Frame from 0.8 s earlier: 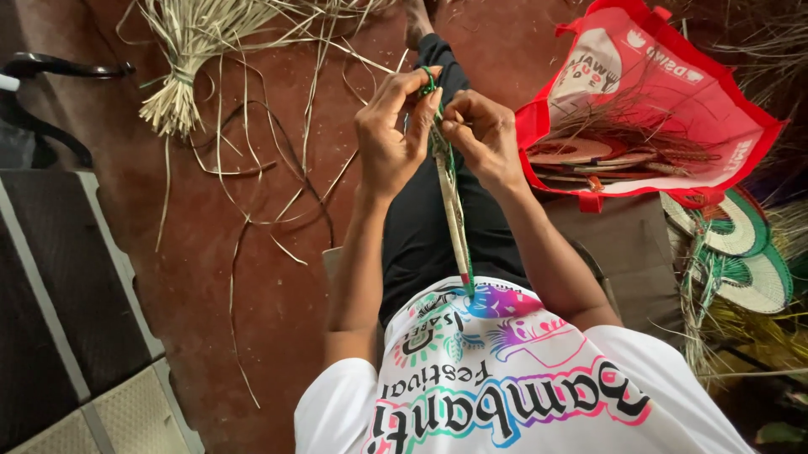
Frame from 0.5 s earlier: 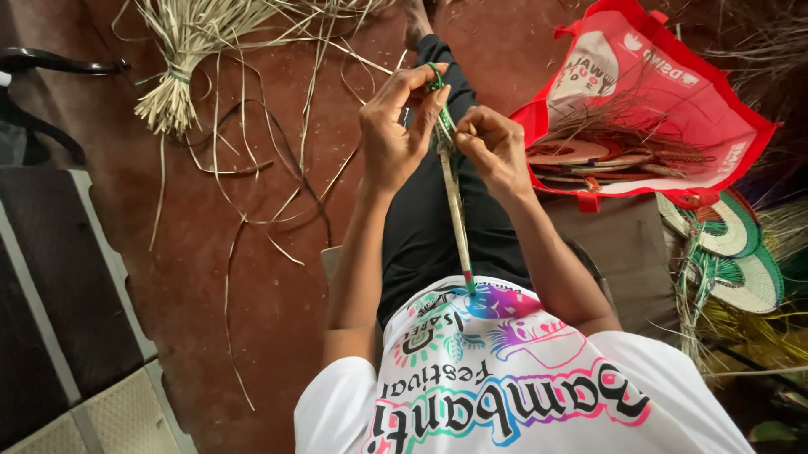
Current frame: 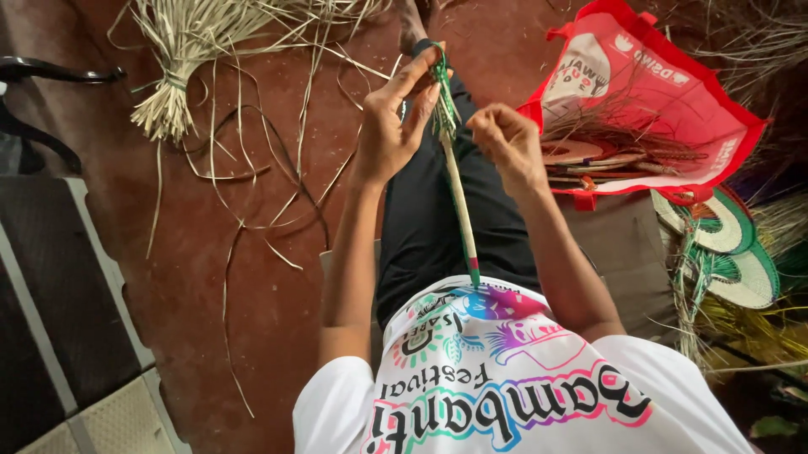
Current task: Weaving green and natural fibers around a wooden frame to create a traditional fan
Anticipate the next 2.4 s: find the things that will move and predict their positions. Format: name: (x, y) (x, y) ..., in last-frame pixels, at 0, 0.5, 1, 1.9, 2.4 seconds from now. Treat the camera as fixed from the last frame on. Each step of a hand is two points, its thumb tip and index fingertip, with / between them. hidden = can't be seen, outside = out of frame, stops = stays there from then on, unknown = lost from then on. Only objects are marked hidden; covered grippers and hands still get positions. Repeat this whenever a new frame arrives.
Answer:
partly woven green and natural fan with wooden handle: (452, 166) (457, 168) (451, 179) (447, 177) (444, 184)
left hand: (437, 93)/(438, 51) (442, 100)/(439, 54) (436, 98)/(431, 67) (429, 95)/(423, 65) (419, 106)/(415, 77)
right hand: (480, 122)/(474, 126) (459, 114)/(463, 111) (481, 108)/(465, 87) (449, 123)/(439, 104) (433, 118)/(435, 113)

